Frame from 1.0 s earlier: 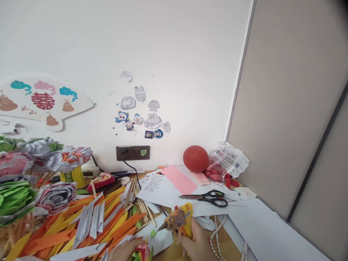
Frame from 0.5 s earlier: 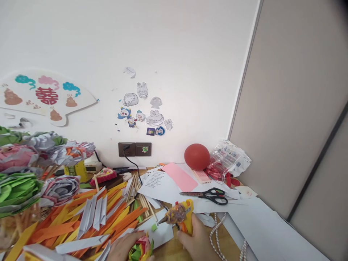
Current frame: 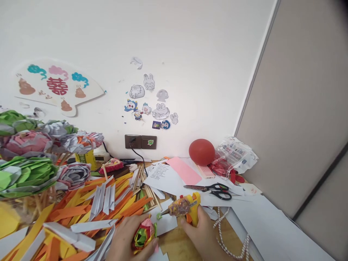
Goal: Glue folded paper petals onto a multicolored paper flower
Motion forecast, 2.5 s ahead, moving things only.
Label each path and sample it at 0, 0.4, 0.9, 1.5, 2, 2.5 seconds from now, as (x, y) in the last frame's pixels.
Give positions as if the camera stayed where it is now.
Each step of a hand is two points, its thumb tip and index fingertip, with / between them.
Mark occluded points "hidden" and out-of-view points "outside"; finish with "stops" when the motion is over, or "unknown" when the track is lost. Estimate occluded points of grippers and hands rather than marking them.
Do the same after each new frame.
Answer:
yellow hot glue gun: (185, 207) (185, 209) (182, 212) (180, 215) (180, 216) (179, 234)
right hand: (185, 219)/(187, 212) (185, 220)/(188, 218) (188, 223)/(190, 222) (190, 225)/(186, 216) (193, 224)/(190, 217) (188, 221)/(185, 223)

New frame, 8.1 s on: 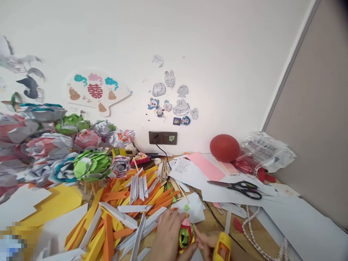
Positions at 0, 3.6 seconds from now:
multicolored paper flower: (186, 236) (180, 224)
left hand: (191, 242)/(188, 218) (187, 231)/(184, 214)

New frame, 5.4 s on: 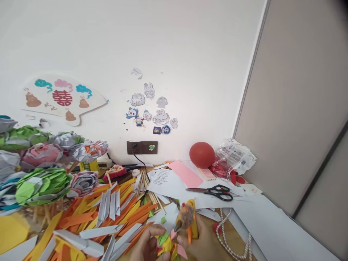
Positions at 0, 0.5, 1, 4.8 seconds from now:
yellow hot glue gun: (186, 217) (181, 231) (177, 229) (183, 217)
right hand: (179, 239)/(181, 215) (175, 252)/(174, 221) outside/(172, 234) (178, 245)/(178, 224)

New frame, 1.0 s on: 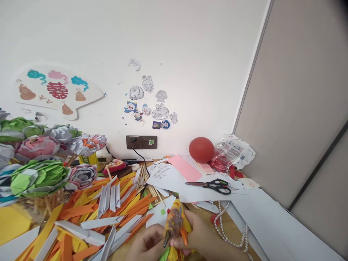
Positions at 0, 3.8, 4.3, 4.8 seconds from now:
yellow hot glue gun: (176, 220) (181, 209) (180, 209) (174, 214)
multicolored paper flower: (170, 254) hidden (165, 237) (171, 247)
right hand: (171, 254)/(171, 225) (177, 235)/(177, 216) (177, 225)/(176, 211) (175, 232)/(174, 217)

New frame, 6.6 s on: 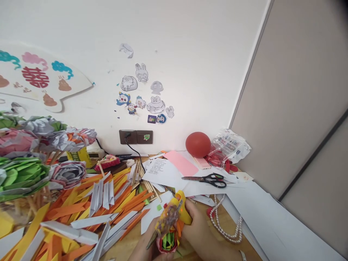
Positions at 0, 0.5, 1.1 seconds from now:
yellow hot glue gun: (171, 215) (181, 223) (185, 196)
multicolored paper flower: (168, 241) (163, 234) (158, 230)
right hand: (174, 226)/(173, 207) (178, 227)/(175, 216) (185, 213)/(183, 193)

